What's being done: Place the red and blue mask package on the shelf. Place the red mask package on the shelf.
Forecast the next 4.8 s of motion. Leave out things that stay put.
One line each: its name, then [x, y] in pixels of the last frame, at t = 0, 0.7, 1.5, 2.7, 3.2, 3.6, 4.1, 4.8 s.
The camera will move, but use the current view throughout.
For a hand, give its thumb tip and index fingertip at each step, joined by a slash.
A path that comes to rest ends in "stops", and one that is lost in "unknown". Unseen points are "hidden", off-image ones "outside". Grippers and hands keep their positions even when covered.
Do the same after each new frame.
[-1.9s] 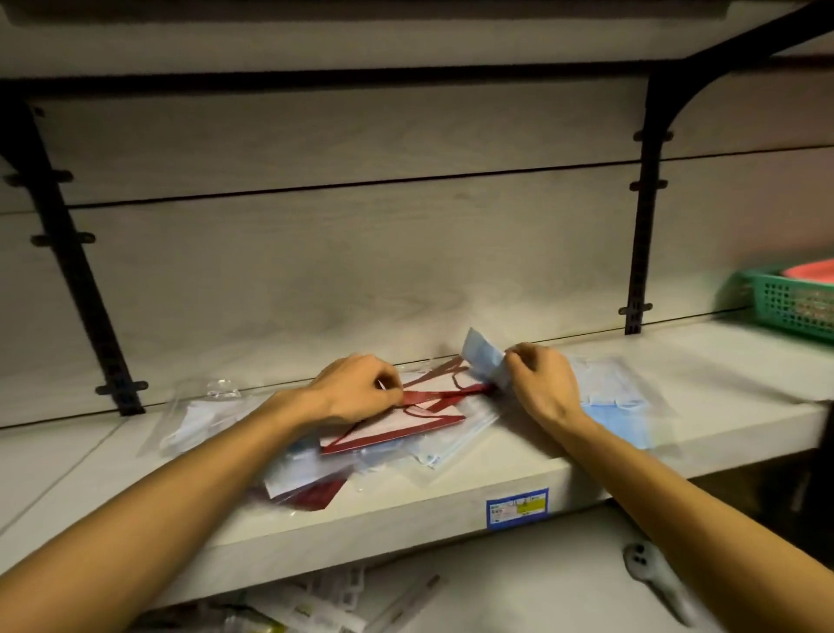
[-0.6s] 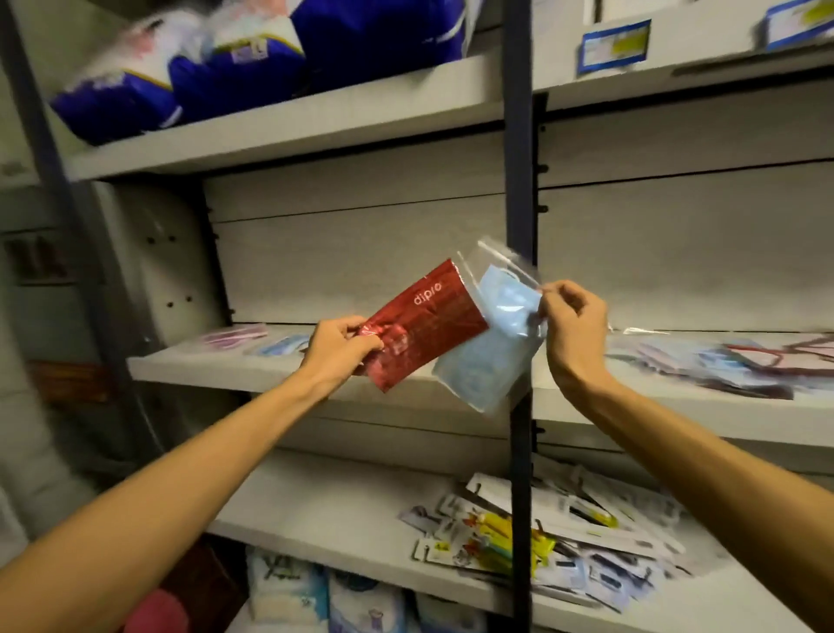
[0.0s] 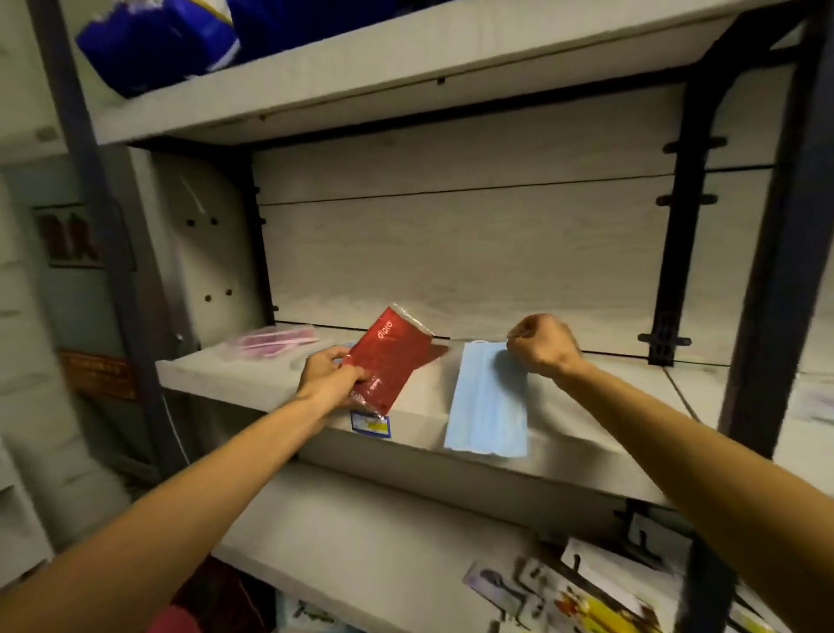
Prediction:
red mask package: [387, 358] [416, 360] [408, 362] stops
plain blue mask package: [489, 397] [494, 404] [515, 374] stops
red mask package: outside outside outside outside outside outside outside [477, 467]
red mask package: outside outside outside outside outside outside outside [569, 463]
left hand: [366, 375]/[362, 354] [409, 362]/[403, 351] [481, 371]/[475, 358] outside outside outside outside [450, 475]/[437, 450]
right hand: [515, 347]/[507, 346] [434, 369]/[454, 361] [523, 385]/[542, 339] outside outside outside outside [635, 465]/[622, 460]

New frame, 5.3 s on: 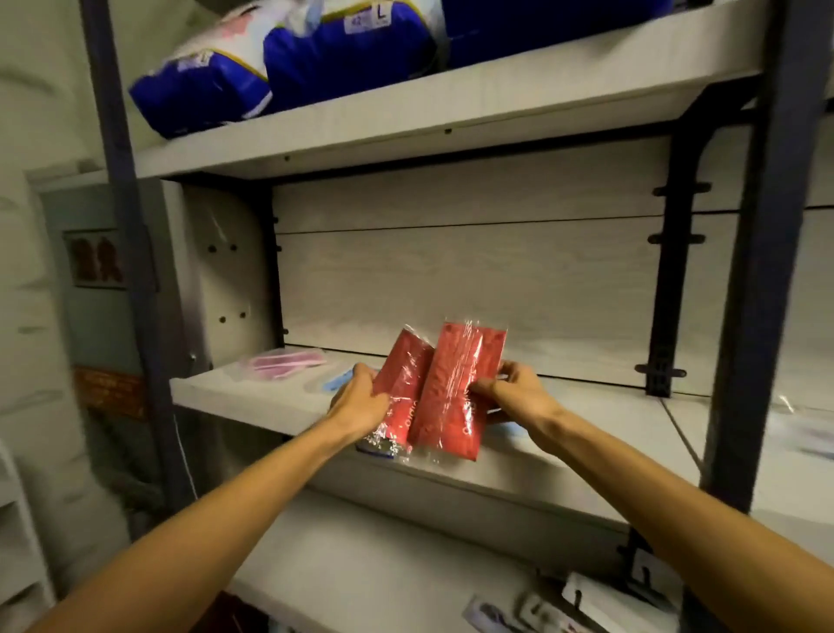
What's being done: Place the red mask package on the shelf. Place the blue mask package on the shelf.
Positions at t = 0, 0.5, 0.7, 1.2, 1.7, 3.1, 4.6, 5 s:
red mask package: [400, 389] [401, 390] [396, 386] [377, 390] hidden hidden hidden hidden
red mask package: [459, 389] [427, 386] stops
left hand: [391, 394]/[381, 382] [399, 381]/[391, 366] [404, 381]/[403, 365] [542, 441]/[545, 418] outside outside outside outside
right hand: [472, 387]/[471, 382] [435, 380]/[450, 373] [440, 372]/[461, 364] [611, 441]/[608, 411] outside outside outside outside

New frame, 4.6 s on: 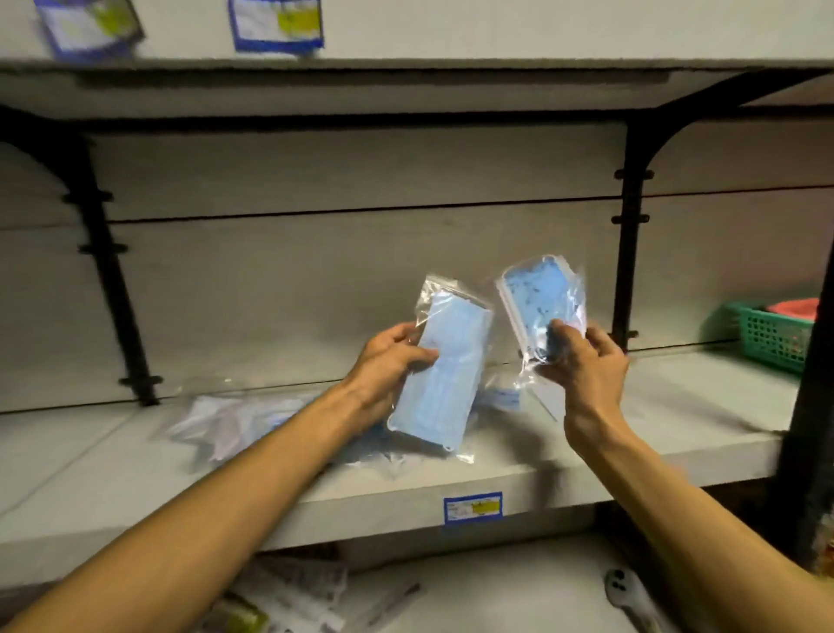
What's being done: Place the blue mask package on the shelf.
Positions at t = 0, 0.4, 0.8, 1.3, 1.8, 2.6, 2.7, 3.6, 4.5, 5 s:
plain blue mask package: [442, 367] [89, 475] outside outside outside outside outside outside stops
blue patterned mask package: [543, 308] [232, 410] outside outside outside outside outside outside [108, 471] [125, 464]
left hand: [436, 365]/[435, 338] [74, 469]/[97, 427] outside outside outside outside outside outside [118, 489]/[136, 480] [165, 456]/[167, 427]
right hand: [552, 326]/[554, 325] [249, 432]/[250, 436] outside outside outside [30, 440]/[31, 433] [38, 443]/[37, 438] outside [183, 449]/[198, 471] [228, 439]/[255, 434]

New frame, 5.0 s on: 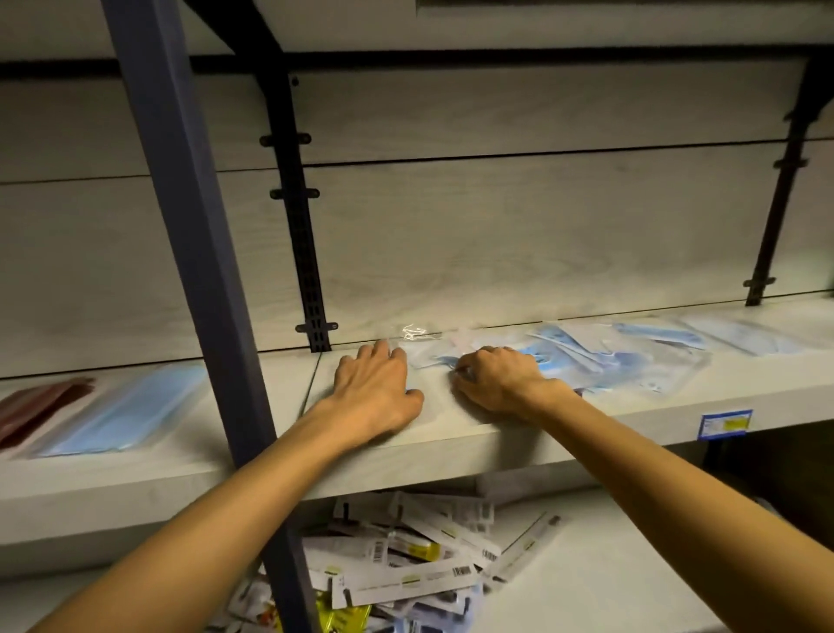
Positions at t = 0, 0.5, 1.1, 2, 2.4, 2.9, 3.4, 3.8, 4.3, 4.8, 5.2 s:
blue cartoon-print mask package: hidden hidden [563, 336] [603, 299] [543, 297] [380, 360] [125, 543] [14, 541] outside outside outside
blue patterned mask package: hidden [651, 329] [652, 333] [699, 290] [643, 271] [469, 345] [401, 398] [392, 397] stops
left hand: [417, 386]/[396, 362] [514, 348]/[491, 332] [587, 319]/[542, 280] [602, 299]/[551, 258] [540, 301]/[500, 272] [366, 391]/[353, 338] [75, 555]/[85, 507] outside outside outside outside
right hand: [449, 374]/[457, 372] [552, 346]/[538, 336] [660, 330]/[665, 331] [704, 301]/[690, 311] [646, 305]/[629, 291] [481, 371]/[482, 354] [438, 377]/[456, 366] [66, 498]/[54, 461] outside outside outside

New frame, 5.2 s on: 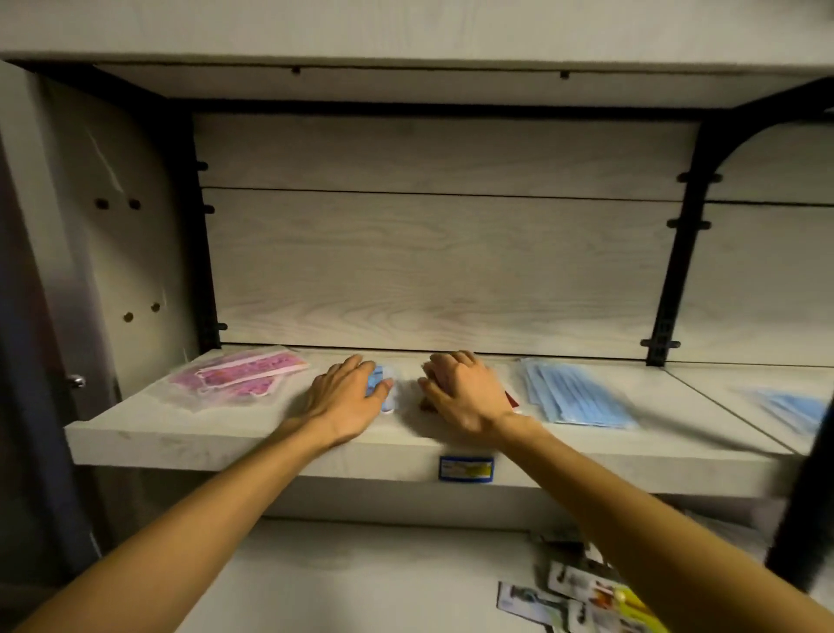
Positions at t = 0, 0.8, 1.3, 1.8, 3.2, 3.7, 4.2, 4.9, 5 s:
blue cartoon-print mask package: outside outside outside outside outside outside outside [713, 503] [654, 488]
plain blue mask package: outside outside outside outside outside outside outside [817, 459] [758, 454]
left hand: [389, 377]/[374, 361] outside outside outside outside outside outside [702, 474]/[679, 452] [643, 467]/[622, 440]
right hand: [422, 378]/[430, 362] outside outside outside outside outside outside outside [805, 485]/[828, 472]

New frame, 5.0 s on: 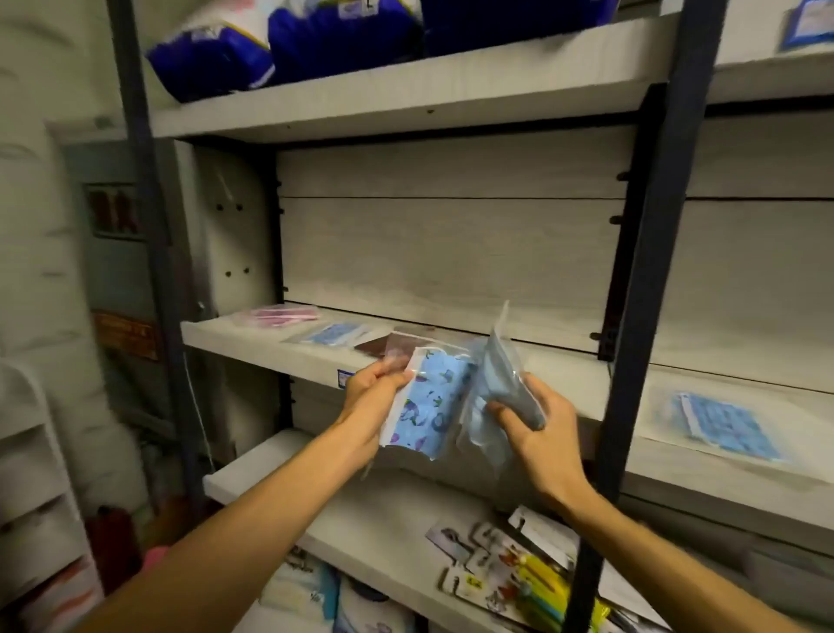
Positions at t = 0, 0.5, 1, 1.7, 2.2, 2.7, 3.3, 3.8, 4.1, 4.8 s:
blue cartoon-print mask package: [429, 401] [358, 342] [350, 334] [344, 334] stops
plain blue mask package: [499, 388] [410, 293] [450, 290] [465, 353] [476, 358] stops
left hand: [410, 378]/[413, 364] [328, 338]/[330, 312] [338, 326]/[338, 290] [420, 343]/[423, 340] [506, 423]/[515, 381] outside outside outside outside [824, 343]/[809, 337]
right hand: [489, 400]/[491, 387] [412, 305]/[408, 295] [447, 301]/[442, 297] [466, 350]/[508, 332] [575, 480]/[594, 444] outside outside outside outside outside

